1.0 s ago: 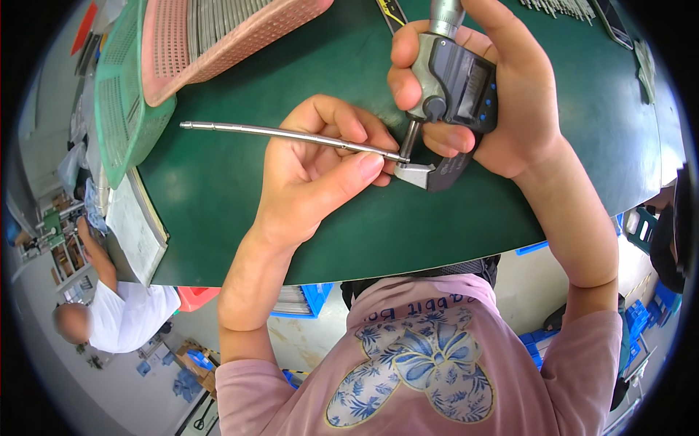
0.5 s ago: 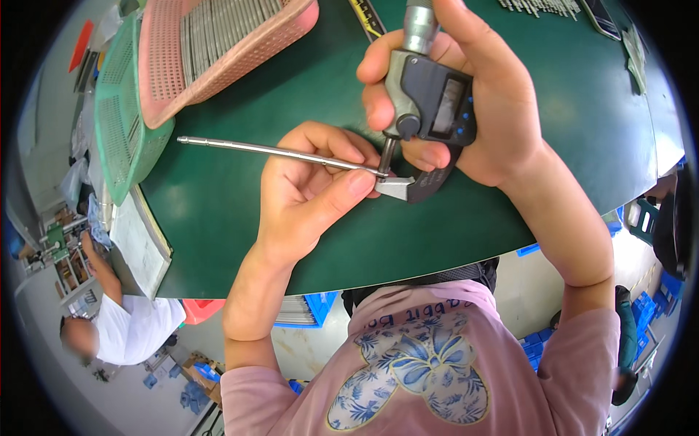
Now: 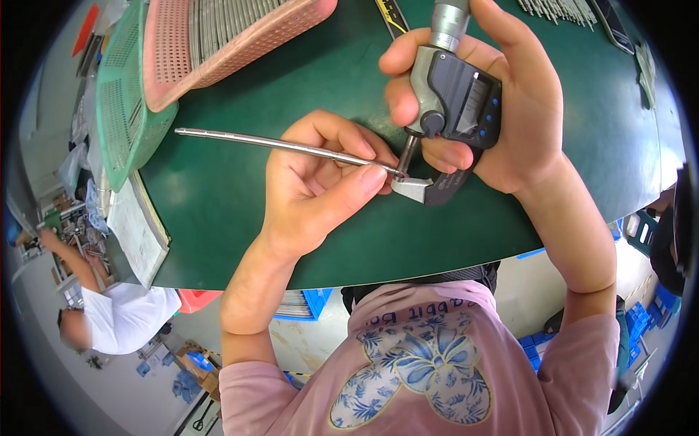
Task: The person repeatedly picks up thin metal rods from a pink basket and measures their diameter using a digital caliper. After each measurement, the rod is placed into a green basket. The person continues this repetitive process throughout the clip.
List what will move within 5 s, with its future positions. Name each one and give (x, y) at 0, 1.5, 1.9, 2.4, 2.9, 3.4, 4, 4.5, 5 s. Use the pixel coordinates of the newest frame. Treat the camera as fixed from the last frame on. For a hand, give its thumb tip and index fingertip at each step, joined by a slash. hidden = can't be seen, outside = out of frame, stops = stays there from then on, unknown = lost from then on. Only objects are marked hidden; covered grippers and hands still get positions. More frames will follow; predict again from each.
thin metal rod: (287, 145) (287, 153) (286, 152) (270, 148) (280, 114) (275, 125) (280, 129) (272, 137) (276, 136)
digital micrometer: hidden (452, 101) (451, 107) (441, 112) (420, 97) (447, 94) (447, 96) (445, 93) (448, 99)
left hand: (378, 173)/(365, 150) (378, 174)/(361, 151) (377, 171)/(369, 152) (365, 176)/(346, 161) (362, 139)/(348, 122) (362, 156)/(354, 129) (370, 166)/(357, 133) stops

